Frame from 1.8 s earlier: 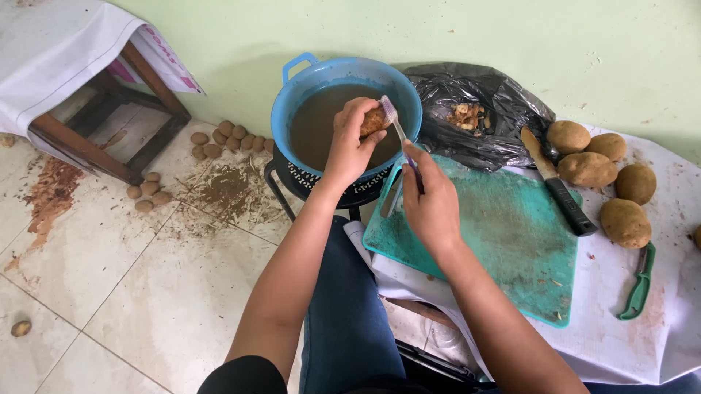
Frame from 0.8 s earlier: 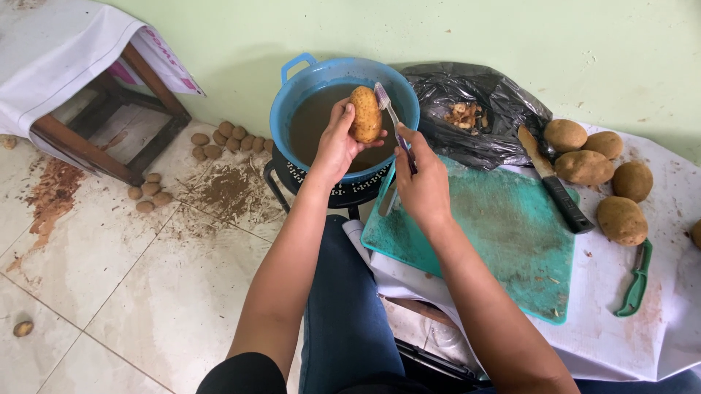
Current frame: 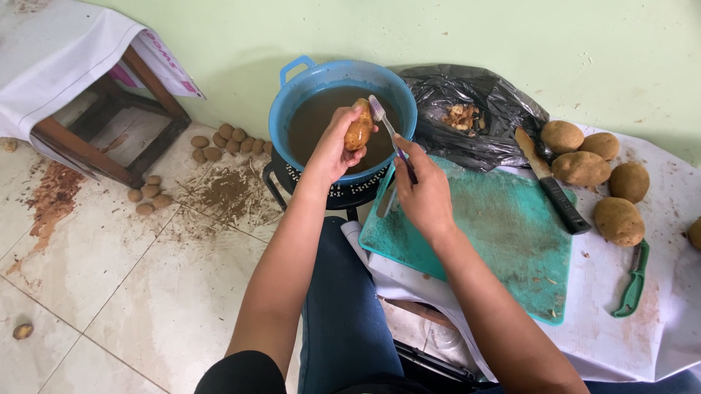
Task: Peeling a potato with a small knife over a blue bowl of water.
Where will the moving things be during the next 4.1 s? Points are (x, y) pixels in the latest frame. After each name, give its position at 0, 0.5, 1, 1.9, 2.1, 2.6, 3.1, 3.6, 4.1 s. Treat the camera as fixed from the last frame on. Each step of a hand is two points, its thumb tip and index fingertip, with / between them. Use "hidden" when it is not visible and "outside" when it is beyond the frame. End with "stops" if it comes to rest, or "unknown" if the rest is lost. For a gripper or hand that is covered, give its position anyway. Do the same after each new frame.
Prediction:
purple and white toothbrush: (392, 136) (387, 144) (382, 152) (386, 138) (371, 146) (380, 148) (381, 136) (374, 128) (374, 135)
left hand: (360, 103)/(360, 112) (361, 107)/(366, 121) (343, 97)/(362, 115) (354, 105)/(371, 123) (341, 99)/(366, 116) (339, 98)/(362, 114) (338, 97)/(363, 111) (337, 103)/(366, 112) (335, 104)/(356, 113)
right hand: (401, 160)/(396, 137) (395, 168)/(390, 148) (391, 178)/(385, 157) (395, 161)/(387, 139) (380, 171)/(372, 151) (388, 173)/(381, 154) (388, 162)/(383, 141) (381, 154)/(375, 132) (376, 164)/(375, 142)

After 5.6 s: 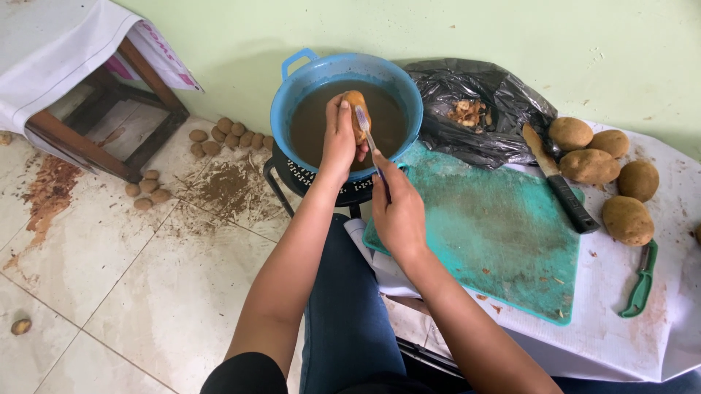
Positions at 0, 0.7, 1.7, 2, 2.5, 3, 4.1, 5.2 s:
wet golden-brown potato: (356, 115) (347, 113) (365, 135) (364, 104) (350, 111) (349, 120) (359, 120) (362, 119)
purple and white toothbrush: (372, 149) (387, 135) (426, 142) (432, 133) (384, 145) (370, 156) (369, 148) (366, 156)
left hand: (343, 103)/(351, 98) (333, 97)/(333, 99) (363, 143)/(368, 130) (376, 97)/(363, 80) (336, 92)/(349, 102) (331, 102)/(339, 112) (342, 104)/(358, 114) (344, 100)/(360, 109)
right hand: (375, 177)/(373, 154) (388, 168)/(388, 142) (434, 174)/(434, 151) (438, 165)/(439, 142) (389, 172)/(390, 151) (379, 181)/(373, 157) (376, 165)/(369, 146) (374, 177)/(368, 156)

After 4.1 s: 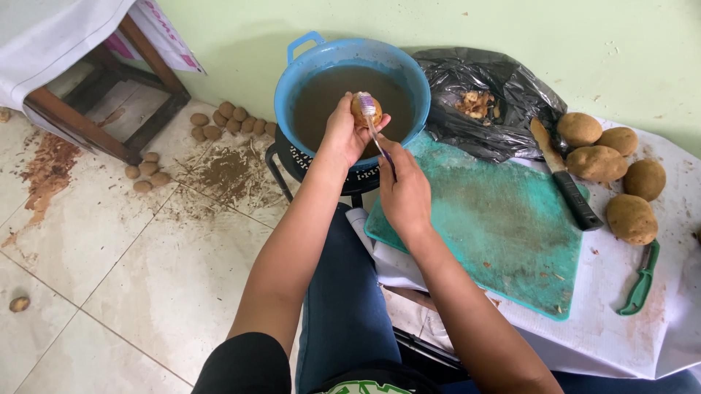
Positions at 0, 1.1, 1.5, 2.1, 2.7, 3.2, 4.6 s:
left hand: (349, 93)/(364, 104) (351, 89)/(367, 99) (351, 90)/(366, 101) (354, 90)/(373, 103) (355, 88)/(380, 102) (352, 88)/(372, 100) (346, 93)/(367, 99)
right hand: (384, 157)/(377, 137) (381, 169)/(376, 147) (389, 170)/(385, 148) (390, 161)/(384, 145) (394, 175)/(382, 158) (397, 173)/(385, 154) (393, 156)/(391, 138)

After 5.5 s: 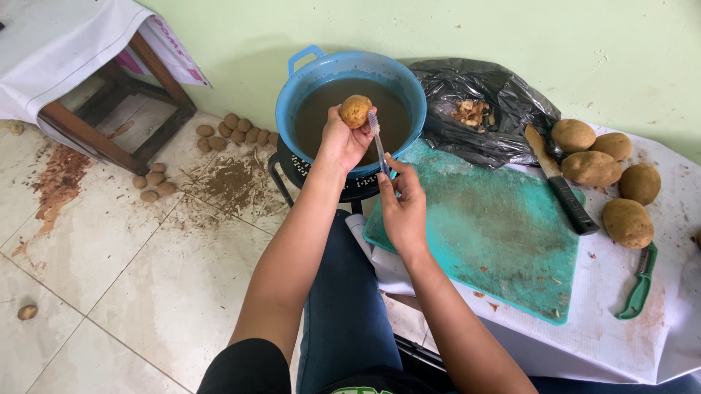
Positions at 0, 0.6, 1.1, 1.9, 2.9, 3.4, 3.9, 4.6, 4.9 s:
purple and white toothbrush: (380, 150) (373, 158) (376, 153) (372, 159) (379, 152) (385, 148) (409, 134) (388, 162) (394, 133)
left hand: (341, 101)/(362, 107) (339, 99)/(352, 108) (335, 99)/(343, 104) (330, 100)/(334, 108) (342, 100)/(346, 103) (346, 100)/(349, 101) (341, 88)/(345, 97) (341, 92)/(347, 93) (352, 95)/(358, 93)
right hand: (385, 176)/(385, 158) (381, 184)/(378, 166) (381, 180)/(380, 162) (381, 185)/(375, 166) (387, 176)/(384, 158) (391, 172)/(387, 154) (415, 166)/(416, 145) (392, 189)/(391, 172) (399, 159)/(398, 140)

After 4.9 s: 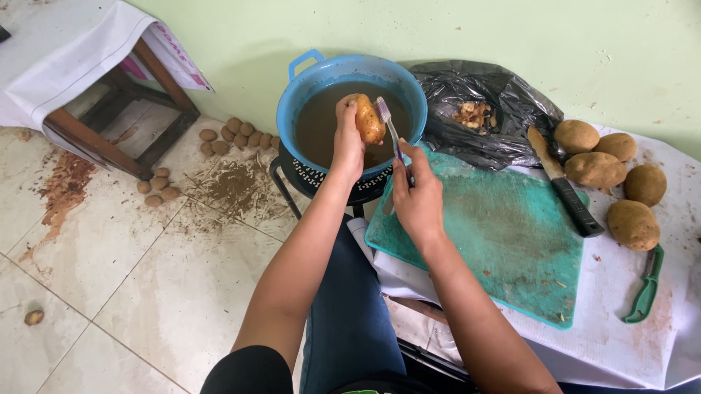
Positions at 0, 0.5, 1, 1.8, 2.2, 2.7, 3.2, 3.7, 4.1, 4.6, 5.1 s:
wet golden-brown potato: (368, 119) (370, 116) (365, 113) (372, 114) (373, 115) (365, 112) (356, 123) (352, 113) (355, 101) (373, 120) (372, 114)
purple and white toothbrush: (394, 138) (397, 148) (395, 161) (399, 148) (397, 148) (390, 155) (402, 124) (396, 124) (401, 119) (390, 118) (392, 133)
left hand: (352, 100)/(358, 98) (366, 102)/(366, 88) (353, 102)/(351, 87) (368, 104)/(363, 87) (368, 106)/(364, 88) (357, 102)/(352, 85) (366, 134)/(358, 116) (370, 111)/(357, 102) (340, 81)/(354, 87) (367, 90)/(371, 100) (357, 97)/(369, 107)
right hand: (399, 164)/(398, 145) (403, 176)/(402, 159) (402, 188)/(400, 170) (403, 175)/(401, 157) (399, 173)/(399, 155) (393, 184)/(393, 167) (408, 145)/(413, 136) (397, 126)/(406, 121) (414, 144)/(408, 127) (396, 147)/(393, 123) (397, 163)/(397, 141)

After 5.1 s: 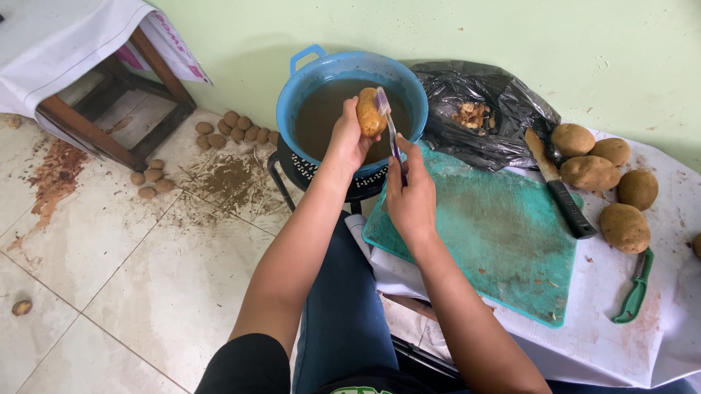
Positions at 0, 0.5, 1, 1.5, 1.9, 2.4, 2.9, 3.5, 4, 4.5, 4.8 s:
purple and white toothbrush: (392, 131) (402, 147) (402, 145) (394, 140) (387, 151) (406, 131) (403, 136) (398, 131) (394, 140) (409, 140) (408, 129)
left hand: (357, 94)/(369, 105) (362, 93)/(375, 92) (356, 94)/(368, 87) (362, 94)/(379, 97) (360, 93)/(372, 91) (395, 122)/(383, 93) (393, 124)/(380, 96) (388, 125)/(375, 102) (382, 123)/(371, 104) (386, 123)/(375, 101) (396, 127)/(383, 99)
right hand: (396, 161)/(397, 139) (406, 180)/(408, 158) (408, 180)/(408, 161) (399, 173)/(399, 150) (390, 183)/(392, 162) (412, 164)/(412, 146) (407, 166)/(408, 150) (400, 160)/(401, 141) (396, 169)/(397, 150) (413, 168)/(414, 151) (414, 159)/(414, 141)

